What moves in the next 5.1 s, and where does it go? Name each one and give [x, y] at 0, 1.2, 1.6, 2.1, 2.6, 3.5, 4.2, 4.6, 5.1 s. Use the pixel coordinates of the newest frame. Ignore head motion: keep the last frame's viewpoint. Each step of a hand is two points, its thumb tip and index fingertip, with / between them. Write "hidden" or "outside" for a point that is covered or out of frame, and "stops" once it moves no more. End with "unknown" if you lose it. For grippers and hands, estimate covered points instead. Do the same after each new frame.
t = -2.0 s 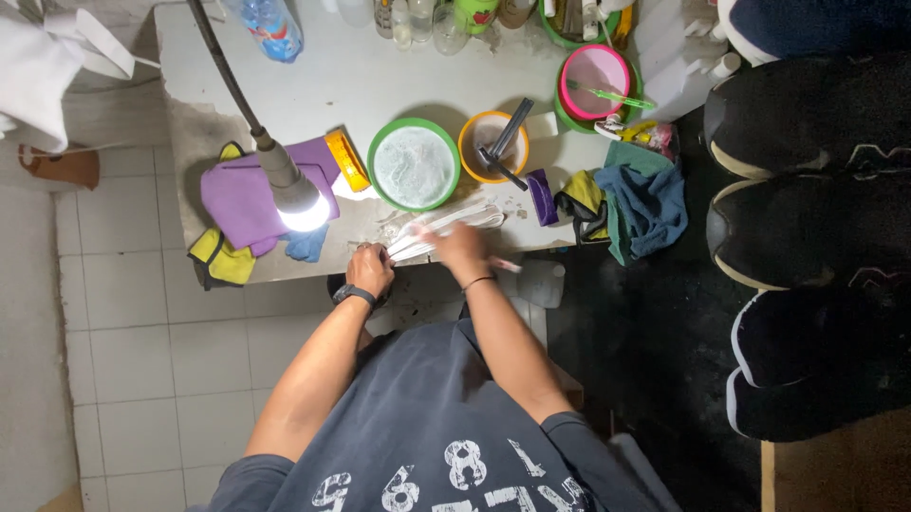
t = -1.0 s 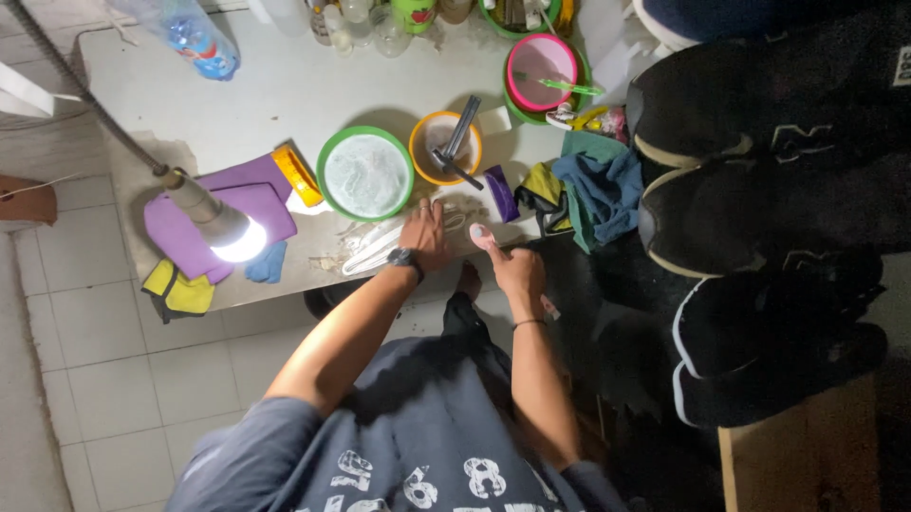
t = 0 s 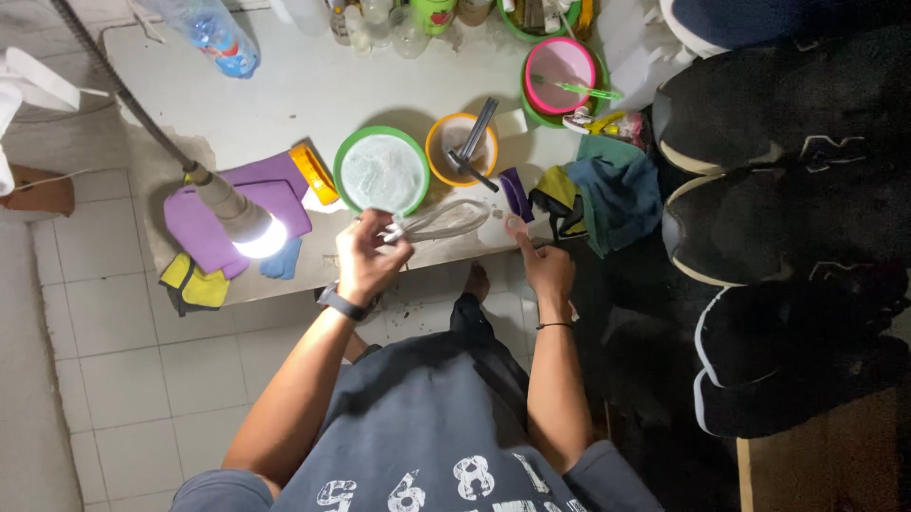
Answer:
bundle of white shoelaces: [434, 222] [421, 237] [422, 238] [421, 237] [413, 239] [425, 232] [423, 237] stops
pink scrub brush: [524, 239] [484, 233] [481, 240] [486, 233] [455, 235] [418, 247] [497, 233] [496, 238] [516, 231]
left hand: [402, 240]/[394, 222] [372, 265]/[369, 269] stops
right hand: [519, 239]/[532, 269] [467, 224]/[497, 244] [463, 234]/[490, 253] [472, 225]/[505, 235] [438, 227]/[457, 244] [407, 241]/[430, 252] [484, 222]/[512, 239] [488, 233]/[518, 229] [506, 221]/[525, 241]

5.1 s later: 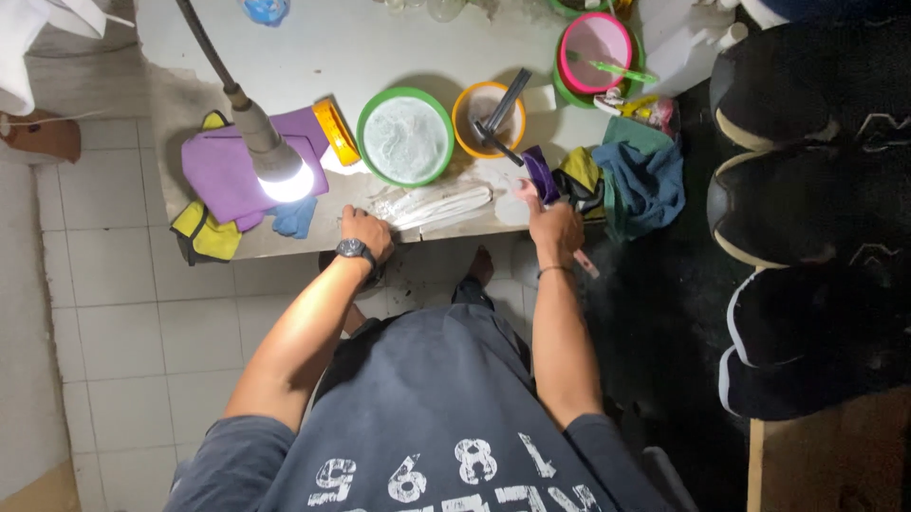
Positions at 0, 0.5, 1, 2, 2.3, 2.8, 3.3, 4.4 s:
bundle of white shoelaces: [438, 209] [435, 209] [452, 197] [440, 204] [437, 206] [428, 209] [442, 204] [433, 208]
pink scrub brush: [538, 208] [516, 225] [540, 218] [421, 225] [502, 197] [455, 205] [432, 221] [491, 203]
left hand: [384, 231]/[377, 234] [399, 249]/[382, 225] [451, 229]/[449, 220] [381, 228]/[374, 227] stops
right hand: [529, 196]/[545, 219] [512, 221]/[526, 249] [539, 216]/[545, 244] [410, 217]/[434, 227] [488, 183]/[509, 206] [442, 192]/[454, 225] [419, 214]/[440, 233] [484, 190]/[501, 213]

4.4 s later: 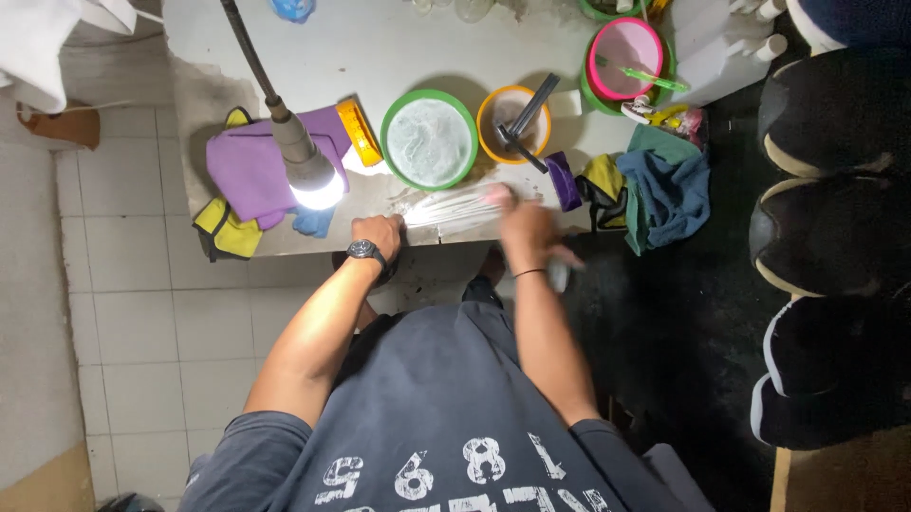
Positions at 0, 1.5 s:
right hand: [506, 196]/[521, 219] [474, 211]/[500, 229]

